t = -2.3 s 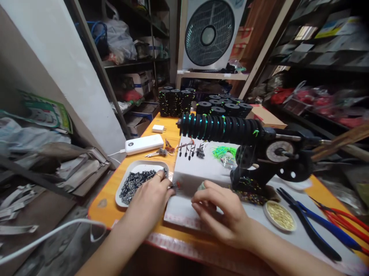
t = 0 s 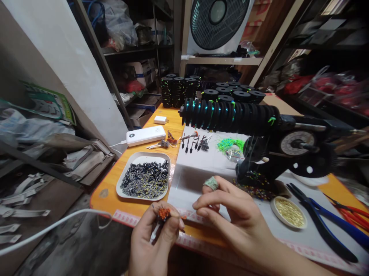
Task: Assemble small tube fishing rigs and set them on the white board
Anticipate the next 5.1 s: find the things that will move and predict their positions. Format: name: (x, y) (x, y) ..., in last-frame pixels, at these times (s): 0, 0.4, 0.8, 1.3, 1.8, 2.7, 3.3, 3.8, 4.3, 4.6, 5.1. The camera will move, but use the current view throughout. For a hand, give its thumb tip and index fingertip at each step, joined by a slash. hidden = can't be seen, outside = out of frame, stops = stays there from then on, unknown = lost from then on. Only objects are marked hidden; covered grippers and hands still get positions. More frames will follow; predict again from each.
orange bead bunch on wire stem: (164, 213) (164, 213) (175, 216) (158, 216) (184, 182) stops
small metal thread snips: (155, 232) (155, 232) (165, 233) (155, 235) (163, 210) (175, 234) hidden hidden (109, 209) (123, 211) (146, 215)
left hand: (179, 213)/(175, 224) (179, 213)/(176, 225) (194, 217)/(185, 223) (177, 213)/(171, 221) (177, 200)/(177, 183) (189, 210)/(184, 224) (178, 211)/(178, 229) (189, 211)/(183, 225) (126, 188)/(125, 196) (158, 182)/(160, 186) (166, 185)/(162, 193)
right hand: (201, 206)/(197, 214) (199, 206)/(195, 214) (200, 213)/(197, 223) (201, 217)/(197, 222) (208, 203)/(213, 213) (201, 211)/(194, 214) (203, 203)/(200, 216) (199, 222)/(190, 218) (209, 214)/(199, 220) (207, 216)/(200, 223) (206, 212)/(202, 219)

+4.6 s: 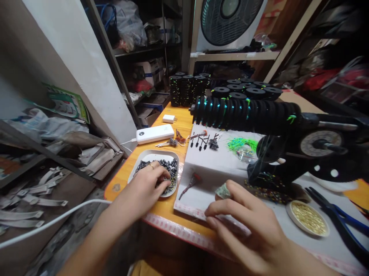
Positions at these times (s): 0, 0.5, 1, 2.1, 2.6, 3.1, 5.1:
small metal thread snips: (135, 204) (157, 210) (180, 215) (174, 223) (170, 220) (166, 218) hidden
left hand: (167, 179)/(169, 183) (175, 183)/(171, 190) (201, 201)/(194, 208) (192, 212)/(186, 220) unknown
right hand: (217, 214)/(210, 221) (216, 211)/(213, 217) (218, 216)/(224, 222) (210, 220)/(205, 225) (225, 151)/(211, 152) (207, 218)/(202, 225) (210, 216)/(205, 224)

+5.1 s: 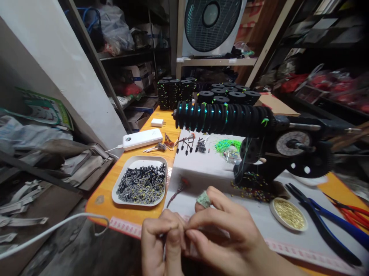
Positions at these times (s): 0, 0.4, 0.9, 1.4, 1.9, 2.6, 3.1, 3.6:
orange bead bunch on wire stem: (182, 186) (182, 186) (182, 193) (186, 211) (165, 208) (165, 218) (167, 218) (193, 203)
small metal thread snips: hidden (153, 199) (161, 211) (168, 228) (156, 230) (153, 242) (150, 240) (154, 216)
left hand: (171, 228)/(176, 232) (162, 185)/(165, 193) (177, 194)/(178, 203) (196, 212)/(190, 221) (179, 211)/(177, 220) (181, 220)/(176, 231) (175, 215)/(171, 223) (171, 206)/(168, 191)
right hand: (195, 224)/(190, 234) (212, 207)/(213, 218) (208, 205)/(206, 210) (197, 213)/(192, 214) (201, 205)/(197, 211) (205, 207)/(195, 216) (203, 220)/(195, 230) (201, 210)/(205, 219)

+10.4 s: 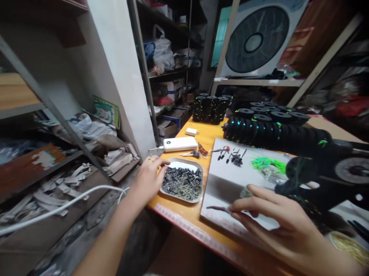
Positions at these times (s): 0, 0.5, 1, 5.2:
left hand: (166, 167)/(172, 167) (182, 165)/(181, 166) (246, 210)/(235, 212) (197, 151)/(197, 154)
right hand: (241, 210)/(233, 215) (249, 209)/(244, 213) (250, 221)/(252, 217) (236, 197)/(227, 208)

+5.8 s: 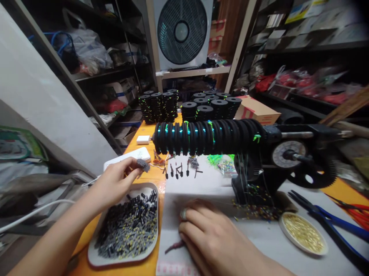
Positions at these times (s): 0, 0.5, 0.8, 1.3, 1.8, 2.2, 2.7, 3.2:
gray bead bunch on wire stem: (141, 163) (141, 218) outside outside (149, 253) (139, 198) (174, 248) outside
gray bead bunch on wire stem: (146, 167) (158, 224) outside hidden outside outside outside (240, 260)
left hand: (143, 167)/(143, 171) (152, 231)/(152, 219) outside unknown
right hand: (186, 234)/(184, 241) outside/(161, 233) outside unknown

